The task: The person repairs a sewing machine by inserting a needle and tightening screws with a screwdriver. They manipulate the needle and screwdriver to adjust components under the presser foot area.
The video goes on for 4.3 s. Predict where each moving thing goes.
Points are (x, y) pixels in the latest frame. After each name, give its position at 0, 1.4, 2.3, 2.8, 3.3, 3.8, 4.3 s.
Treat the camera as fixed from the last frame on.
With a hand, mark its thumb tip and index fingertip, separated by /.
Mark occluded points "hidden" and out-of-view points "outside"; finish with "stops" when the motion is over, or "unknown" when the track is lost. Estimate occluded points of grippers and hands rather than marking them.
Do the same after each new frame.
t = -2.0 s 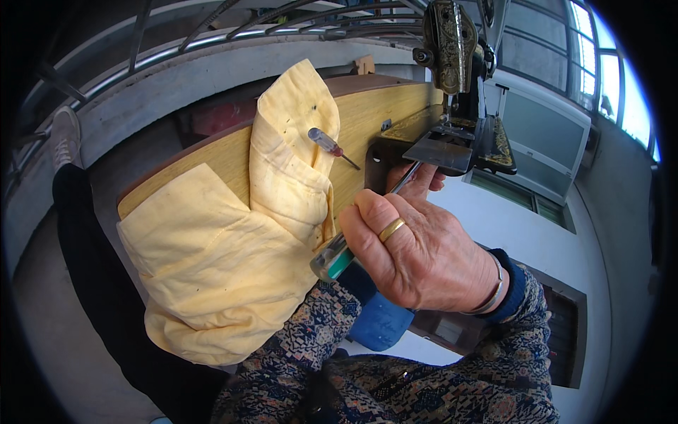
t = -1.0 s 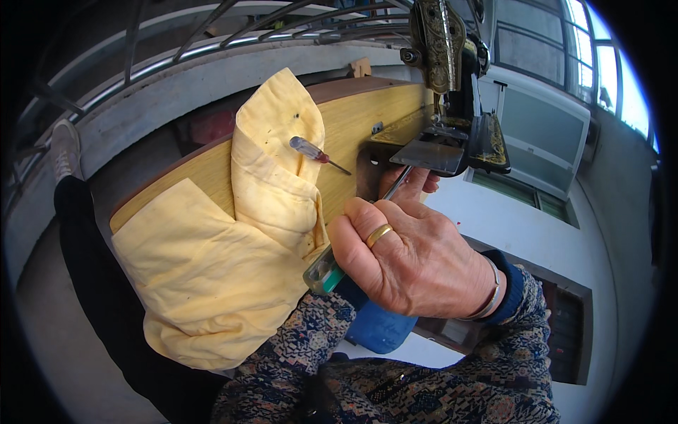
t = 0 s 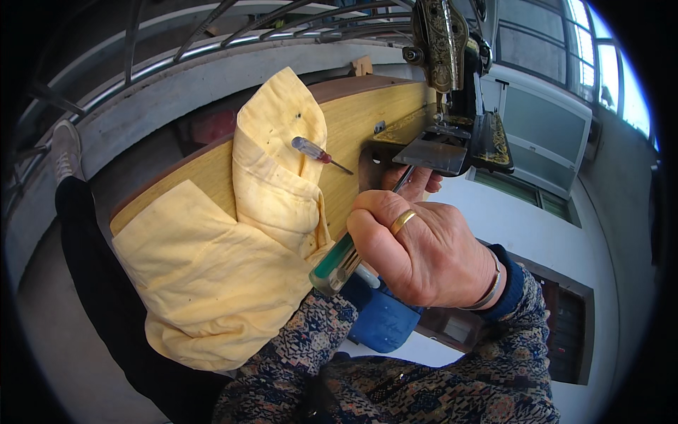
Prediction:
green-handled screwdriver: (344, 255) (408, 296) (375, 283) (368, 290) (368, 291) (371, 285) (399, 290)
right hand: (383, 243)/(359, 212) (415, 274)/(399, 249) (398, 270)/(384, 250) (395, 271)/(384, 253) (396, 274)/(386, 254) (396, 267)/(387, 248) (411, 273)/(404, 252)

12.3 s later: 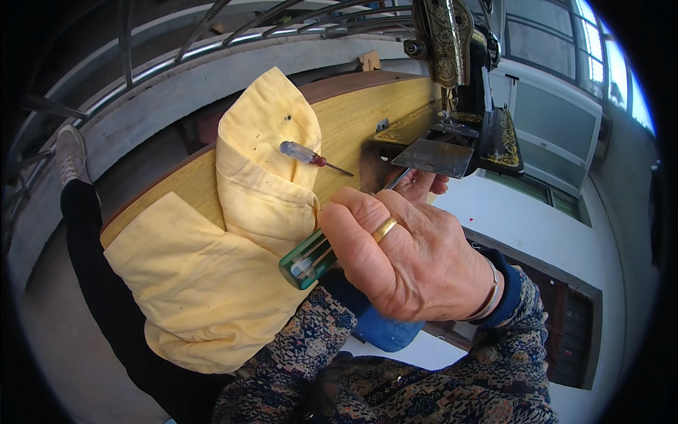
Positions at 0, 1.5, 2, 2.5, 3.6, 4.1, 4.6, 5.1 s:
green-handled screwdriver: (318, 252) (298, 248) (304, 253) (292, 248) (293, 217) (308, 229) (300, 225) (287, 230)
right hand: (356, 248)/(332, 202) (343, 247)/(314, 207) (342, 237)/(320, 200) (340, 250)/(310, 209) (351, 216)/(328, 172) (359, 211)/(340, 161) (354, 214)/(345, 179) (351, 230)/(333, 188)

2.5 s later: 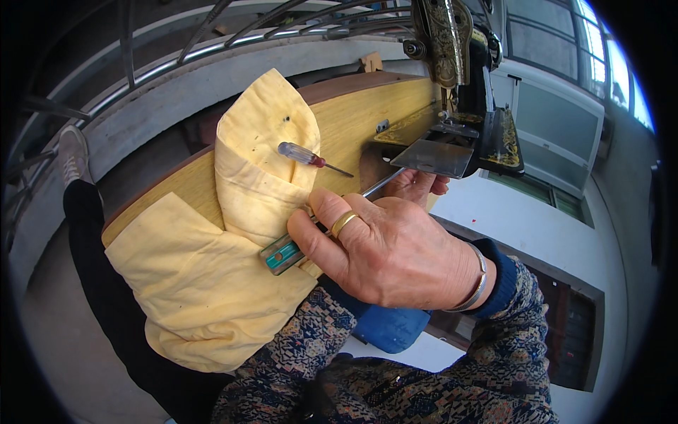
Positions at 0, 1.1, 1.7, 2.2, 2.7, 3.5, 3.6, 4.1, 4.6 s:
green-handled screwdriver: (291, 249) (292, 217) (307, 230) (299, 226) (286, 231) (297, 240) (304, 242) (310, 243) (312, 246)
left hand: (431, 163)/(437, 160) (425, 169)/(432, 168) (427, 171)/(434, 170) (427, 172)/(433, 173) (426, 170)/(433, 171) (424, 178)/(431, 179) (423, 182)/(430, 183) (429, 174)/(435, 176) (426, 159)/(433, 161)
right hand: (339, 251)/(309, 209) (350, 217)/(327, 173) (358, 212)/(338, 162) (352, 215)/(344, 180) (350, 231)/(332, 189) (346, 232)/(351, 208) (354, 228)/(359, 205) (361, 230)/(357, 191) (362, 231)/(365, 199)

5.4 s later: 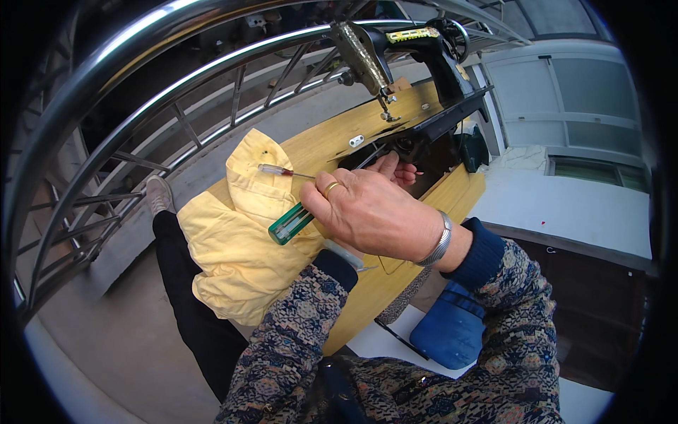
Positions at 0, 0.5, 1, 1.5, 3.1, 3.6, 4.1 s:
green-handled screwdriver: (298, 218) (299, 226) (288, 217) (285, 213) (273, 199) (273, 208) (281, 224)
right hand: (330, 208)/(324, 191) (333, 212)/(325, 196) (324, 212)/(298, 184) (321, 199)/(307, 179) (307, 192)/(298, 172) (311, 206)/(272, 170) (315, 216)/(305, 205)

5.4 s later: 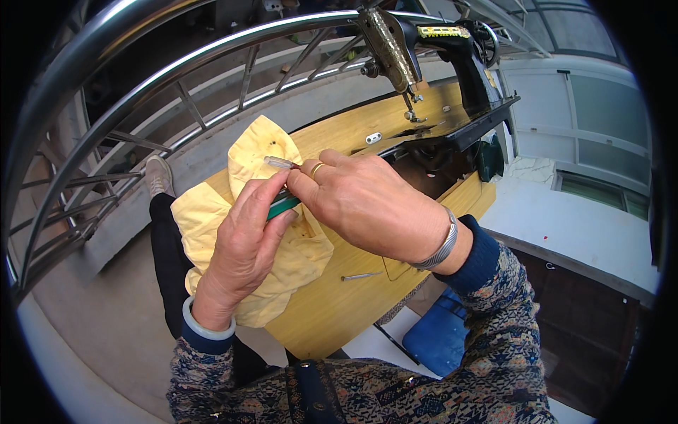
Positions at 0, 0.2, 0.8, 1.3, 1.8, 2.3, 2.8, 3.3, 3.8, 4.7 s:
green-handled screwdriver: (284, 201) (300, 186) (303, 179) (307, 181) (305, 183) (301, 182) (298, 179) (294, 185) (301, 185) (293, 186)
left hand: (290, 216)/(288, 175) (288, 207)/(289, 174) (285, 183)/(291, 180) (277, 173)/(288, 198) (296, 189)/(287, 192) (297, 182)/(287, 183) (287, 172)/(287, 184) (304, 185)/(292, 188) (298, 170)/(289, 183) (306, 184)/(297, 183)
right hand: (325, 198)/(301, 171) (349, 211)/(346, 178) (340, 179)/(314, 167) (338, 167)/(306, 159) (340, 167)/(309, 160) (321, 178)/(301, 169) (316, 176)/(300, 161) (316, 176)/(301, 168) (316, 182)/(304, 169) (324, 178)/(310, 170)

